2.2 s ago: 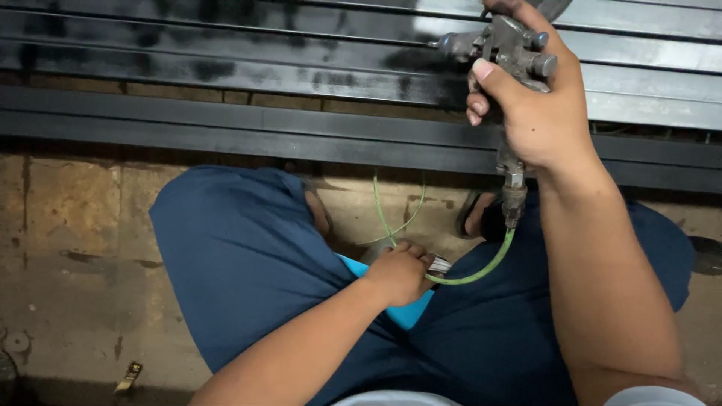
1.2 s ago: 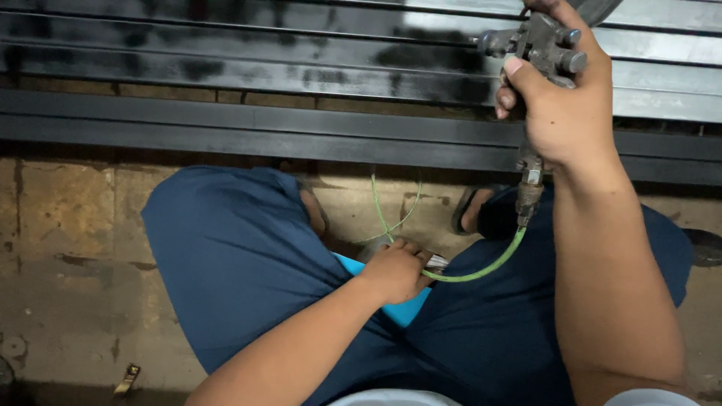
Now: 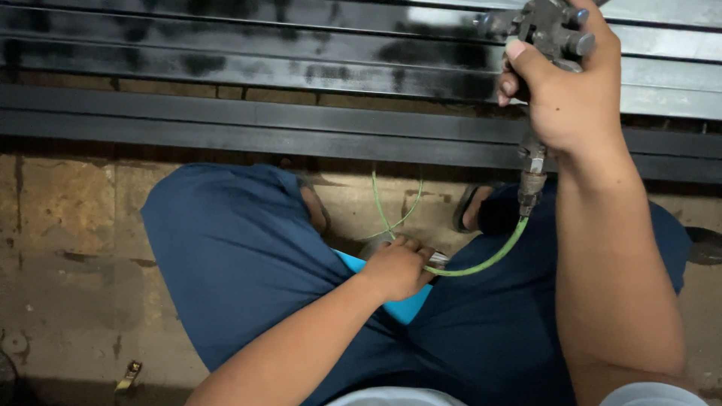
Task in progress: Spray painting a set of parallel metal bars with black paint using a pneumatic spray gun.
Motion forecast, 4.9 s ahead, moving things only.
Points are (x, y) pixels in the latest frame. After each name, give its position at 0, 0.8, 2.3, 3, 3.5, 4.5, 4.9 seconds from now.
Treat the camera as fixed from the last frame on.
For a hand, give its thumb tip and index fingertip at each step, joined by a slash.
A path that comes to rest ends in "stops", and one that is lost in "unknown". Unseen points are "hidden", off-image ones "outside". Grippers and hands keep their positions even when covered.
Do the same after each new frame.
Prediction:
metal spray gun with paint cup: (545, 34) (506, 23) (530, 25) (560, 33) (568, 34) (553, 27) (531, 22)
right hand: (517, 40)/outside (471, 28)/(490, 18) (504, 31)/(526, 7) (532, 35)/(548, 9) (539, 38)/(555, 5) (526, 31)/outside (502, 29)/(513, 1)

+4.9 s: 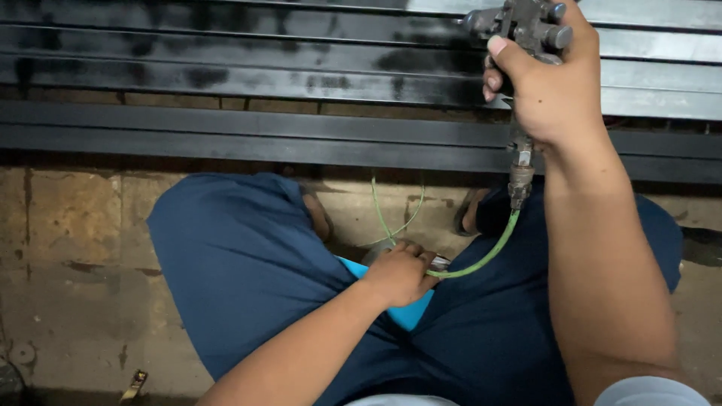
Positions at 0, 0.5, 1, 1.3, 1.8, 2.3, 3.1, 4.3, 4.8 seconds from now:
metal spray gun with paint cup: (525, 30) (504, 29) (514, 34) (537, 30) (510, 33) (505, 37) (529, 42) (505, 43) (520, 42)
right hand: (497, 37)/(506, 10) (472, 39)/(495, 24) (489, 40)/(496, 14) (514, 35)/(526, 3) (481, 42)/(494, 16) (475, 46)/(487, 17) (500, 49)/(513, 5) (479, 50)/outside (495, 48)/outside

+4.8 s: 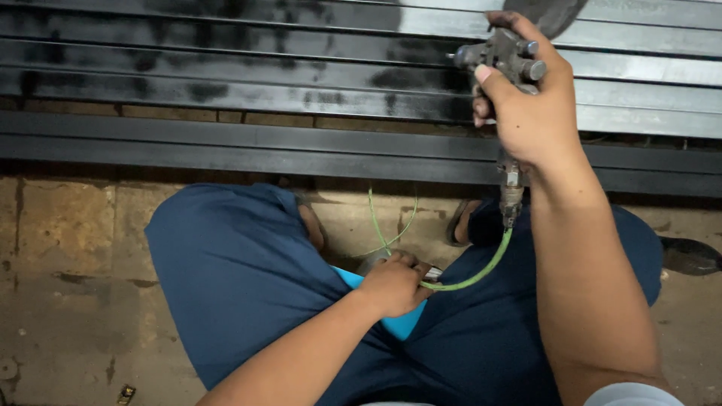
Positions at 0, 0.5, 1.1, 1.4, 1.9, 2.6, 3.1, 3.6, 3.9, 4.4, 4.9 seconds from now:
metal spray gun with paint cup: (505, 61) (481, 55) (477, 63) (523, 65) (556, 104) (548, 102) (572, 87) (537, 37) (494, 37) (490, 47) (522, 49)
green air hose: (447, 288) (445, 286) (445, 288) (445, 291) (452, 308) (455, 306) (454, 286) (454, 279) stops
left hand: (433, 290)/(429, 266) (430, 290)/(427, 265) (431, 291)/(428, 265) (430, 292)/(426, 265) (426, 296)/(427, 268) (430, 296)/(428, 268) (439, 294)/(415, 284) (442, 284)/(425, 282) (441, 280)/(425, 275) stops
right hand: (482, 66)/(485, 22) (457, 64)/(459, 13) (456, 69)/(456, 22) (504, 69)/(510, 22) (546, 105)/(548, 59) (520, 109)/(528, 61) (561, 84)/(565, 36) (509, 43)/outside (468, 49)/(465, 2) (465, 59)/(464, 14) (498, 59)/(507, 15)

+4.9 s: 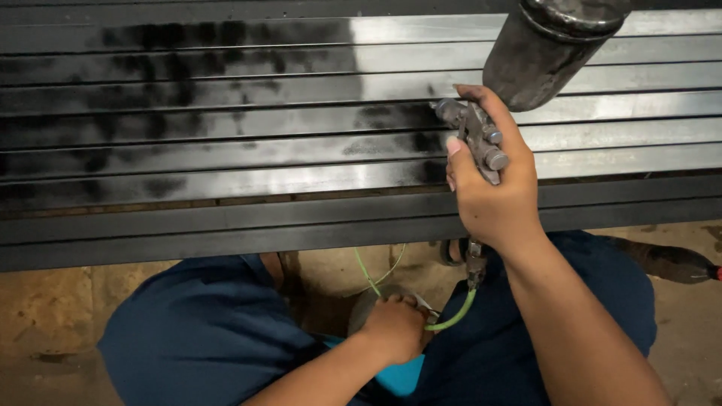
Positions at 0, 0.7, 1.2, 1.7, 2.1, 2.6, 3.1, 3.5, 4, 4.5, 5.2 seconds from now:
metal spray gun with paint cup: (478, 127) (438, 137) (464, 133) (492, 130) (460, 135) (437, 137) (454, 133) (479, 132) (469, 126) (436, 120) (459, 115)
right hand: (456, 139)/(459, 94) (414, 149)/(408, 104) (443, 143)/(442, 101) (470, 140)/(475, 96) (439, 145)/(437, 100) (417, 147)/(412, 101) (432, 145)/(432, 96) (459, 140)/(461, 96) (447, 137)/(450, 94) (413, 133)/(410, 88) (435, 127)/(439, 82)

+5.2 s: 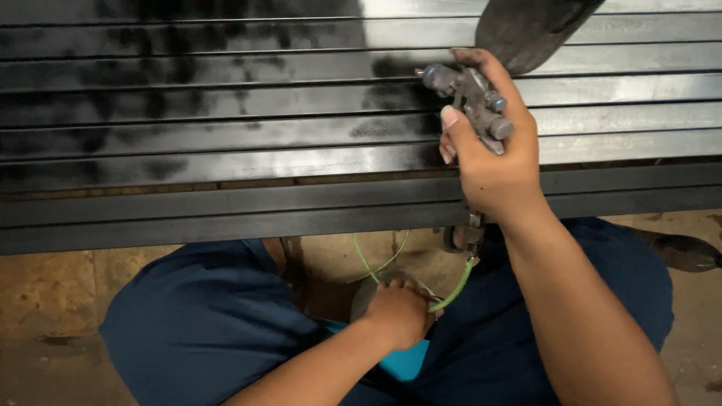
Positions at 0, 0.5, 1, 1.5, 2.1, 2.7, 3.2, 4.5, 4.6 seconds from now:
metal spray gun with paint cup: (476, 95) (501, 90) (469, 91) (454, 92) (486, 91) (489, 88) (464, 93) (534, 92) (531, 92)
green air hose: (446, 302) (450, 301) (445, 300) (444, 302) (449, 301) (450, 302) (446, 302) (462, 315) (461, 316)
left hand: (441, 310)/(424, 300) (445, 309)/(425, 299) (443, 308)/(424, 300) (442, 309)/(424, 300) (444, 309)/(427, 299) (445, 310)/(427, 298) (445, 310)/(426, 298) (443, 318)/(439, 304) (443, 318)/(438, 304)
right hand: (450, 107)/(457, 58) (475, 98)/(482, 50) (442, 104)/(444, 54) (430, 106)/(434, 56) (459, 103)/(464, 53) (462, 101)/(470, 49) (438, 108)/(441, 55) (511, 106)/(512, 53) (508, 105)/(507, 53)

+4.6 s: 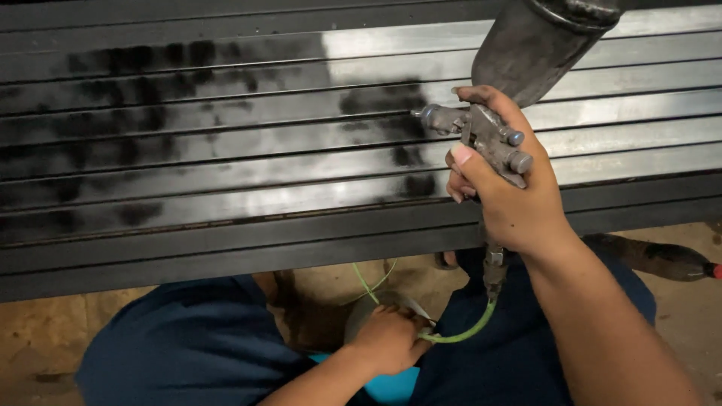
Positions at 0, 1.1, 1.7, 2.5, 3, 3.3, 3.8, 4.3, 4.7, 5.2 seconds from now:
metal spray gun with paint cup: (483, 130) (463, 143) (440, 149) (439, 146) (420, 136) (414, 127) (437, 122) (442, 114) (414, 114) (423, 107)
green air hose: (449, 339) (446, 341) (444, 340) (441, 342) (441, 332) (439, 329) (443, 330) (443, 325) stops
left hand: (430, 343)/(426, 327) (431, 343)/(421, 330) (424, 342)/(415, 327) (418, 343)/(415, 323) (420, 339)/(416, 323) (423, 338)/(414, 320) stops
right hand: (462, 144)/(459, 93) (436, 155)/(433, 110) (416, 162)/(415, 117) (417, 159)/(416, 112) (398, 149)/(391, 105) (392, 140)/(386, 97) (417, 135)/(412, 91) (419, 127)/(416, 81) (389, 131)/(385, 85) (400, 121)/(396, 75)

